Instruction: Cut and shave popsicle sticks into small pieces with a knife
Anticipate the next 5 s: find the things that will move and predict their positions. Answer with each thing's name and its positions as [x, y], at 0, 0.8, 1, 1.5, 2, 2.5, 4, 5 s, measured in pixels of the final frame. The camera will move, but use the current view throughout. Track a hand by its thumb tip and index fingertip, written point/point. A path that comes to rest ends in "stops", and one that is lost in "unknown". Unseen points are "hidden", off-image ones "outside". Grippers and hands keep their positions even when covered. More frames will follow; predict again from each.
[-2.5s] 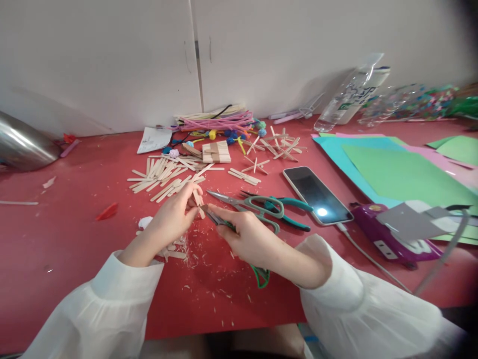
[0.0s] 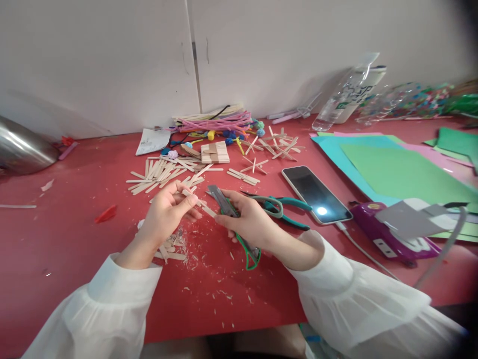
green utility knife: [235, 225] [237, 223] [237, 220] [228, 234] [229, 238] stops
left hand: [198, 195]/[189, 196] [198, 196]/[199, 198] [192, 194]/[195, 196] [193, 193]/[193, 208] [195, 205]/[194, 213] [197, 212]/[201, 213] [196, 213]/[198, 215] [201, 213]/[199, 215]
right hand: [216, 218]/[213, 194] [219, 212]/[216, 197] [225, 213]/[219, 192] [224, 233]/[201, 210] [226, 237]/[203, 213] stops

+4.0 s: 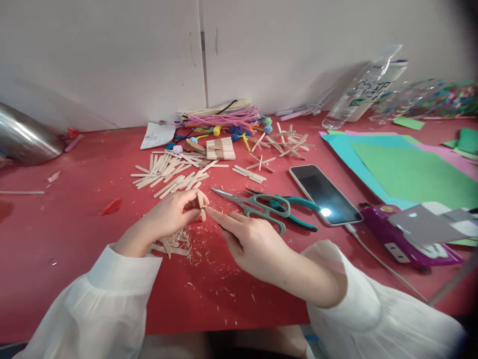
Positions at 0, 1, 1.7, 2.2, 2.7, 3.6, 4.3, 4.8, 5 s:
green utility knife: [233, 235] [234, 235] [235, 236] [235, 237] [238, 232] [235, 238] [242, 212] [245, 219] [246, 216]
wooden popsicle stick: [202, 205] [202, 205] [202, 206] [204, 204] [204, 204] [205, 204] [201, 196] stops
left hand: [201, 209]/[203, 211] [206, 208]/[203, 211] [204, 211]/[204, 211] [205, 209]/[203, 210] [207, 208]/[203, 209] [208, 210]/[204, 210] [209, 201]/[204, 197] [211, 199]/[211, 197] [212, 201]/[210, 198]
right hand: [231, 234]/[207, 210] [231, 233]/[209, 209] [229, 232]/[208, 208] [234, 235]/[208, 209] [232, 230]/[208, 209] [236, 236]/[209, 210] [233, 209]/[221, 181] [221, 201]/[223, 195] [223, 197]/[228, 193]

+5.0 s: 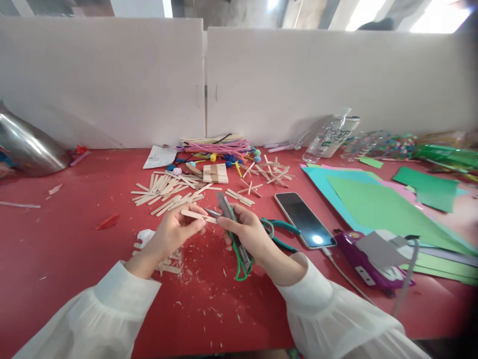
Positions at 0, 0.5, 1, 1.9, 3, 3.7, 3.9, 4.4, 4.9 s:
green utility knife: [235, 235] [237, 232] [239, 233] [227, 244] [227, 248] [228, 249] [228, 251] [230, 265] [228, 252]
wooden popsicle stick: [199, 216] [201, 219] [204, 222] [190, 217] [198, 223] stops
left hand: [207, 220]/[205, 218] [205, 218]/[207, 220] [208, 223]/[209, 224] [190, 204]/[191, 215] [196, 212]/[197, 222] [196, 214]/[196, 224] [196, 218]/[197, 225] [194, 217]/[196, 225] [192, 215]/[194, 223]
right hand: [217, 217]/[221, 214] [218, 216]/[222, 209] [221, 215]/[226, 214] [218, 238]/[204, 217] [223, 244]/[205, 225] [225, 245]/[206, 226] [225, 248]/[205, 225] [215, 247]/[201, 226] [218, 246]/[203, 224]

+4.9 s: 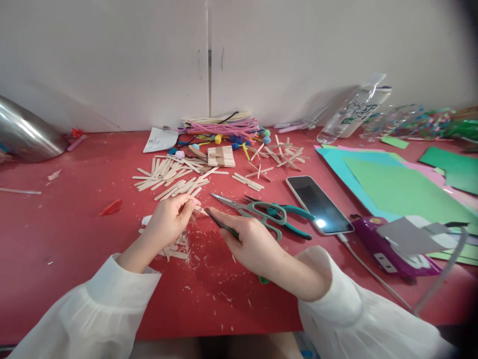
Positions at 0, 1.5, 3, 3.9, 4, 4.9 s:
right hand: [226, 232]/[209, 209] [225, 219]/[215, 200] [229, 234]/[210, 209] [238, 238]/[209, 212] [237, 239]/[210, 212] [233, 238]/[210, 213]

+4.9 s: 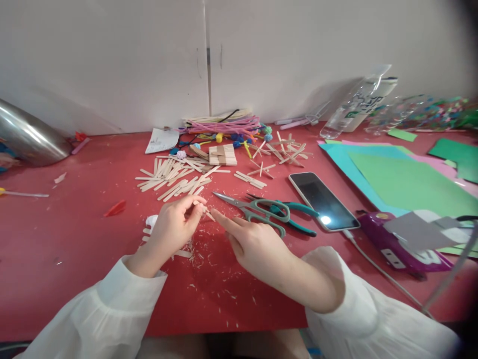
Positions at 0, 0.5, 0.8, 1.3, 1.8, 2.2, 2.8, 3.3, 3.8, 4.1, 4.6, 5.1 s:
green utility knife: [237, 239] [236, 240] [236, 241] [235, 240] [248, 215] [248, 212] [242, 196] [247, 199] [245, 202] [246, 203] [239, 208] [236, 214]
wooden popsicle stick: [205, 210] [205, 211] [207, 212] [208, 214] [205, 206] [213, 198] [217, 191] [219, 191] [219, 196] [223, 210] [215, 190] [203, 197]
left hand: [202, 205]/[204, 205] [203, 206]/[206, 207] [203, 207]/[208, 207] [205, 209]/[210, 209] [202, 198]/[201, 200] [214, 199]/[209, 197] [217, 193]/[211, 201] [213, 197]/[214, 202] [218, 196]/[211, 214] [226, 216]/[225, 223] [222, 198]/[214, 202] [204, 186]/[198, 198]
right hand: [236, 237]/[212, 212] [239, 239]/[213, 213] [244, 242]/[221, 213] [240, 241]/[220, 214] [235, 213]/[228, 204] [223, 194]/[233, 202] [219, 185]/[228, 190] [229, 175]/[236, 186] [225, 182]/[232, 190] [225, 182]/[234, 193] [217, 195]/[222, 200] [214, 208]/[218, 207]

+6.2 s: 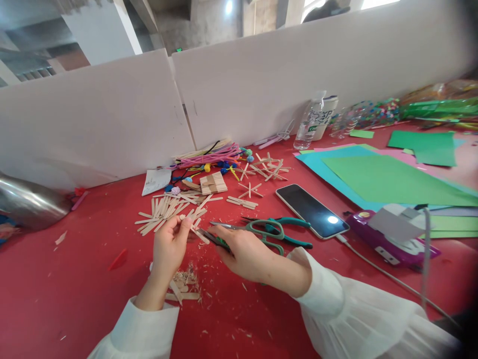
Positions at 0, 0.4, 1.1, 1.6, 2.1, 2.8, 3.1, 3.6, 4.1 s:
green utility knife: [228, 247] [230, 250] [232, 251] [233, 252] [241, 259] [239, 256] [240, 256] [242, 267] [239, 254]
left hand: [193, 218]/[190, 228] [195, 220]/[194, 231] [196, 221]/[197, 229] [202, 225]/[203, 232] [205, 225]/[206, 232] [205, 225]/[204, 233] [205, 226]/[204, 233] [204, 225]/[203, 232] [195, 219]/[195, 224]
right hand: [222, 248]/[207, 234] [226, 247]/[208, 237] [227, 244]/[208, 232] [232, 247]/[215, 236] [228, 248]/[217, 248] [229, 249]/[216, 242] [230, 249]/[218, 242] [224, 252]/[215, 254] [215, 233]/[219, 244]

